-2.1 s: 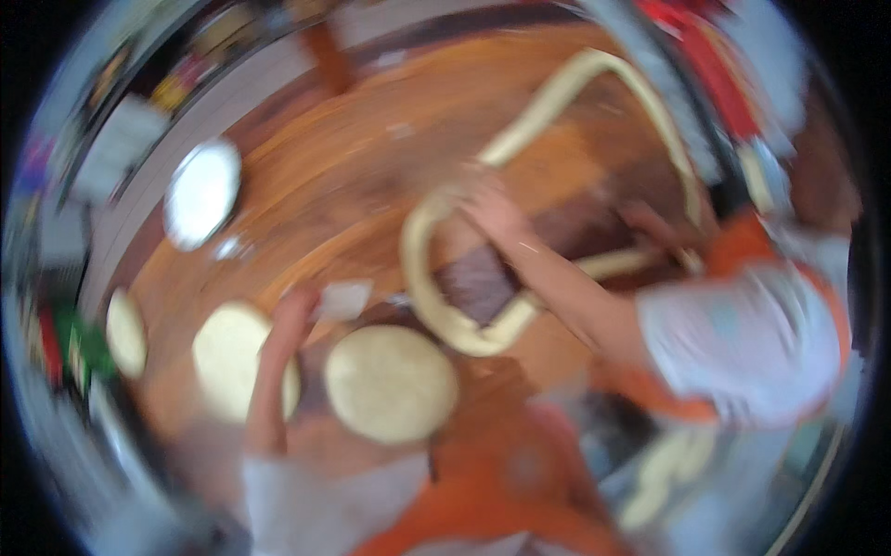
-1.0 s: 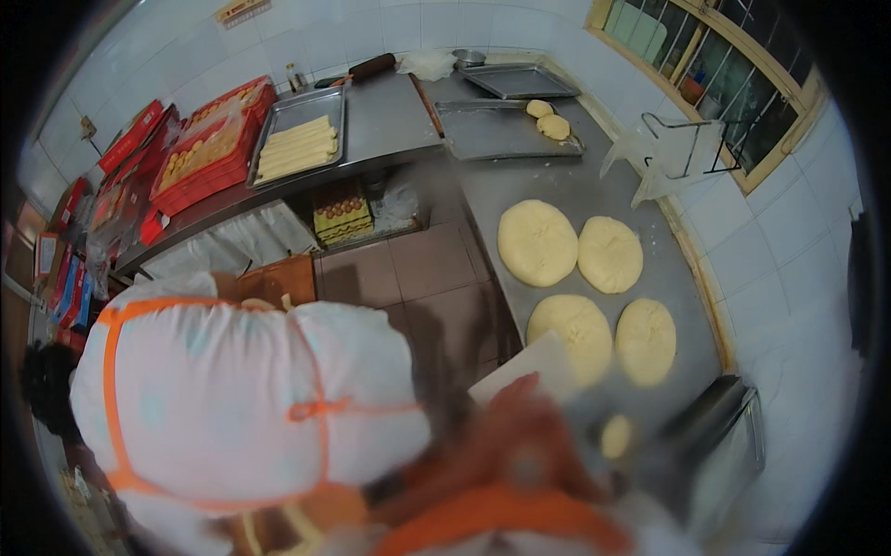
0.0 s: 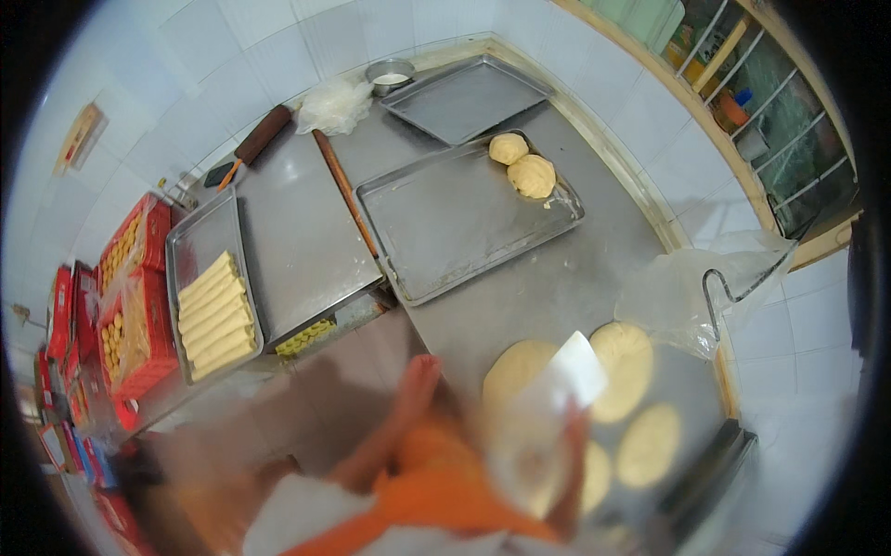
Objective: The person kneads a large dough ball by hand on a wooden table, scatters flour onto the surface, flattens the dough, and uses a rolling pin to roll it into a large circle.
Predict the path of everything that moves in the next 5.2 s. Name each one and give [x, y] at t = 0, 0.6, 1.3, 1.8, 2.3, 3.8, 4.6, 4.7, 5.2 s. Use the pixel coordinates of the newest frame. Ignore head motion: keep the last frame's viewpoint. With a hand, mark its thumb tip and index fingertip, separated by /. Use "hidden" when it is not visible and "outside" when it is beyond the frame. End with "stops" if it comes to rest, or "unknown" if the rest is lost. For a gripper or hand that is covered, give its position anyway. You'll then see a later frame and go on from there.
white plastic dough scraper: [568, 375] [531, 192] [526, 143] [513, 127] [519, 156] [502, 297] hidden hidden hidden
small pale yellow dough ball: [508, 147] [508, 147] [508, 147] [507, 133] [484, 163] [536, 400] outside outside outside
left hand: [434, 369]/[436, 364] [435, 253]/[434, 253] [491, 156]/[490, 162] [490, 142]/[494, 149] [455, 176]/[457, 181] [529, 330]/[549, 359] outside outside outside
right hand: [570, 394]/[572, 378] [550, 241]/[558, 239] [541, 171]/[552, 171] [520, 159]/[531, 161] [528, 199]/[535, 203] [535, 420]/[540, 378] outside outside outside

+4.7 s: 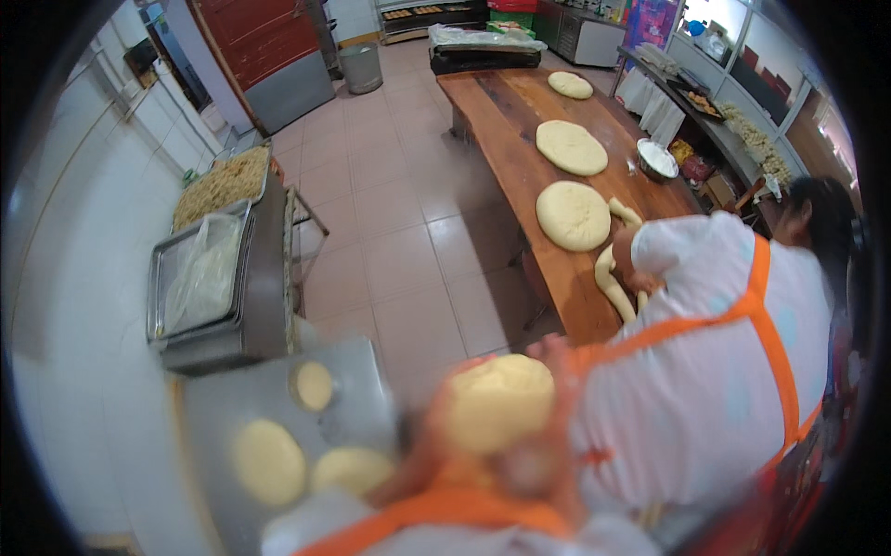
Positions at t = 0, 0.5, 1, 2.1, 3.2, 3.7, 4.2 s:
small pale yellow dough ball: [498, 403] [492, 246] [483, 137] [501, 115] [531, 95] [522, 106] [521, 102]
left hand: [441, 378]/[482, 362] [477, 221]/[487, 221] [468, 119]/[485, 131] [493, 121]/[500, 119] [532, 96]/[537, 100] [519, 102]/[522, 104] [520, 104]/[520, 103]
right hand: [568, 380]/[560, 345] [529, 252]/[519, 241] [520, 141]/[500, 144] [496, 119]/[502, 119] [539, 98]/[540, 102] [539, 108]/[536, 112] [517, 106]/[525, 105]

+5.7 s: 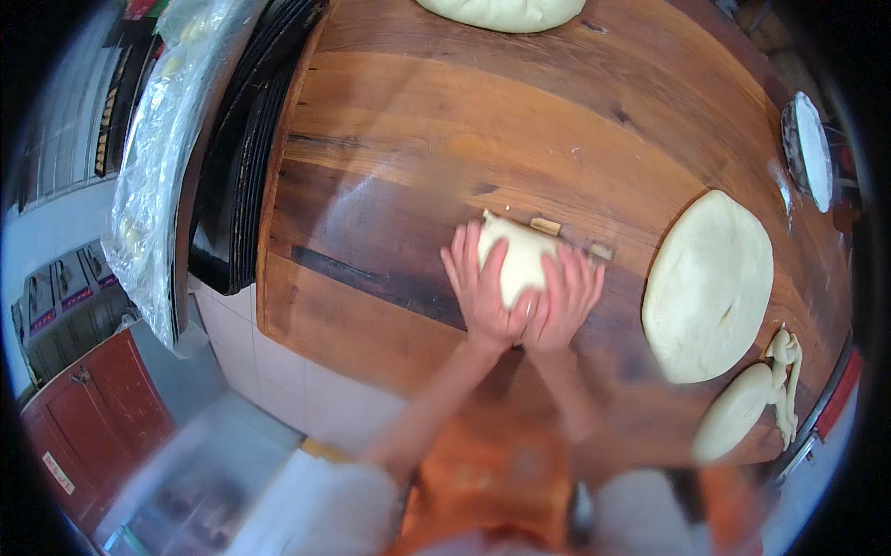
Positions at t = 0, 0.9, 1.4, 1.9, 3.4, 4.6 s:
small pale yellow dough ball: [519, 260] [531, 233] [504, 285] [512, 196] [478, 222] [475, 318]
left hand: [540, 287]/[500, 242] [503, 307]/[508, 267] [473, 306]/[456, 249] [515, 167]/[487, 139] [495, 219]/[468, 190] [458, 322]/[457, 279]
right hand: [541, 289]/[546, 257] [566, 300]/[560, 280] [542, 337]/[540, 298] [523, 180]/[528, 162] [493, 219]/[499, 192] [495, 316]/[490, 285]

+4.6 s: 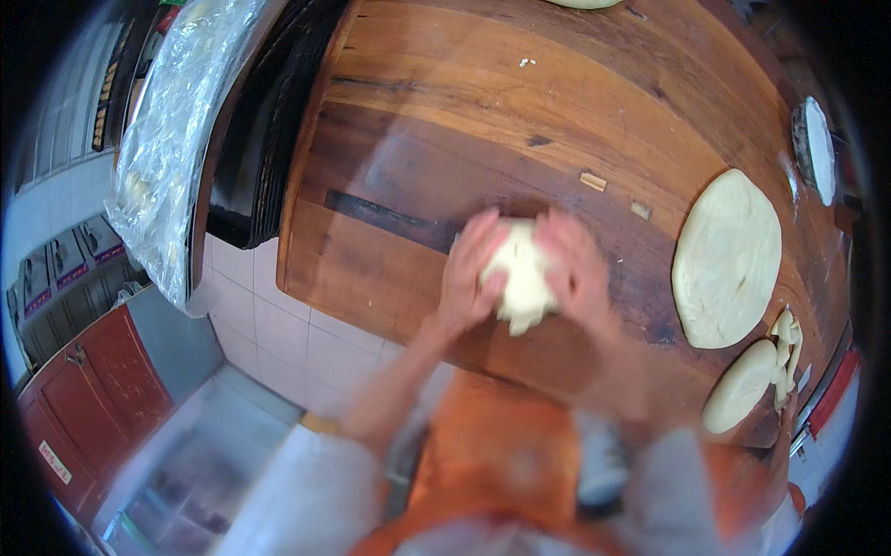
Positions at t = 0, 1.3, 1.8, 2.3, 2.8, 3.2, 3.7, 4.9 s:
small pale yellow dough ball: [522, 270] [527, 229] [519, 304] [482, 178] [491, 232] [496, 262] [460, 143] [586, 298]
left hand: [504, 273]/[503, 230] [502, 294]/[498, 253] [512, 343]/[480, 289] [481, 143]/[452, 124] [476, 253]/[474, 240] [501, 271]/[480, 223] [457, 162]/[431, 128] [580, 264]/[581, 236]
right hand: [543, 268]/[538, 237] [603, 274]/[589, 258] [517, 362]/[524, 335] [493, 148]/[492, 129] [550, 236]/[531, 238] [516, 249]/[508, 222] [462, 167]/[458, 130] [602, 255]/[594, 237]

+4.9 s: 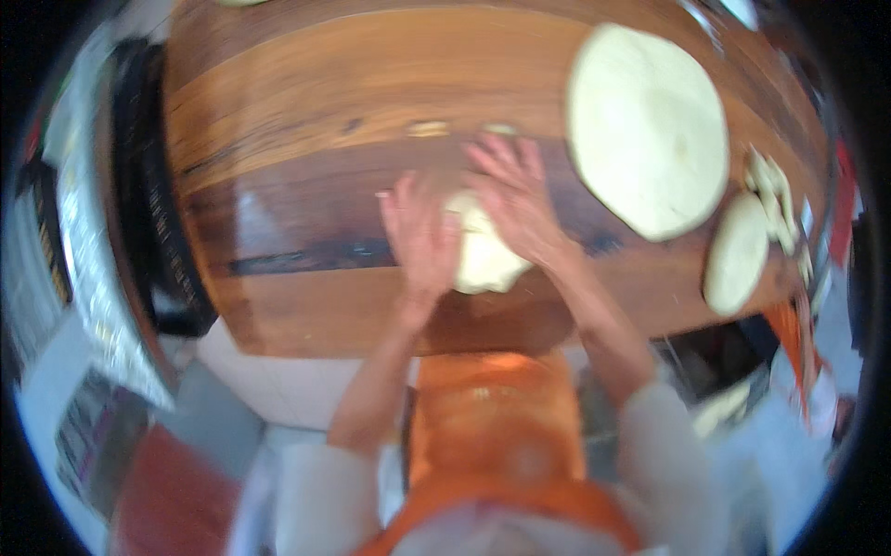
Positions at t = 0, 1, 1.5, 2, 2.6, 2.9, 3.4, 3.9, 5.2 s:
small pale yellow dough ball: [483, 245] [465, 226] [472, 248] [474, 303] [448, 211] [451, 221] [459, 243] [433, 258] [475, 298]
left hand: [457, 214]/[448, 185] [439, 150]/[426, 142] [452, 293]/[444, 263] [479, 350]/[452, 314] [431, 120]/[412, 124] [473, 278]/[453, 238] [429, 241]/[425, 202] [440, 283]/[420, 254] [486, 319]/[467, 286]
right hand: [477, 193]/[467, 177] [452, 155]/[455, 142] [537, 267]/[522, 246] [505, 337]/[489, 314] [442, 124]/[441, 106] [502, 238]/[486, 219] [494, 187]/[461, 171] [451, 280]/[444, 250] [500, 293]/[490, 260]

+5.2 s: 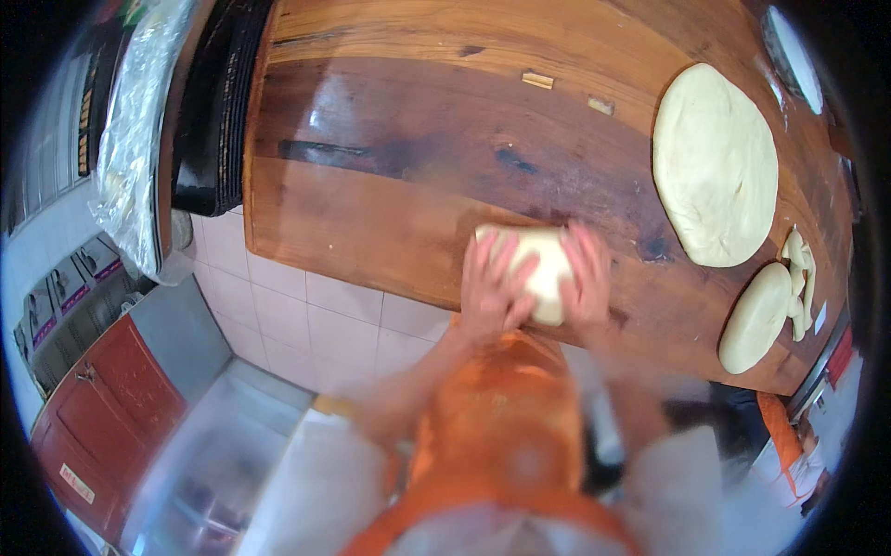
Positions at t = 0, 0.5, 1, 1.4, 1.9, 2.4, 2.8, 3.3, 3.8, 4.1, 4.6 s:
small pale yellow dough ball: [533, 270] [559, 142] [554, 176] [573, 207] [574, 277] [592, 147] [598, 230] [538, 261] [537, 153] [539, 174] [544, 225]
left hand: [535, 295]/[532, 254] [568, 138]/[548, 108] [578, 227]/[580, 182] [543, 176]/[529, 138] [565, 324]/[551, 276] [592, 83]/[572, 58] [581, 209]/[575, 180] [528, 315]/[530, 273] [530, 79]/[516, 69] [544, 234]/[550, 207] [525, 217]/[520, 182]
right hand: [559, 273]/[560, 239] [579, 137]/[591, 113] [644, 192]/[617, 190] [621, 166]/[599, 149] [581, 312]/[598, 275] [611, 96]/[616, 81] [650, 240]/[631, 226] [540, 310]/[546, 286] [545, 75]/[548, 67] [574, 226]/[564, 213] [574, 202]/[553, 186]

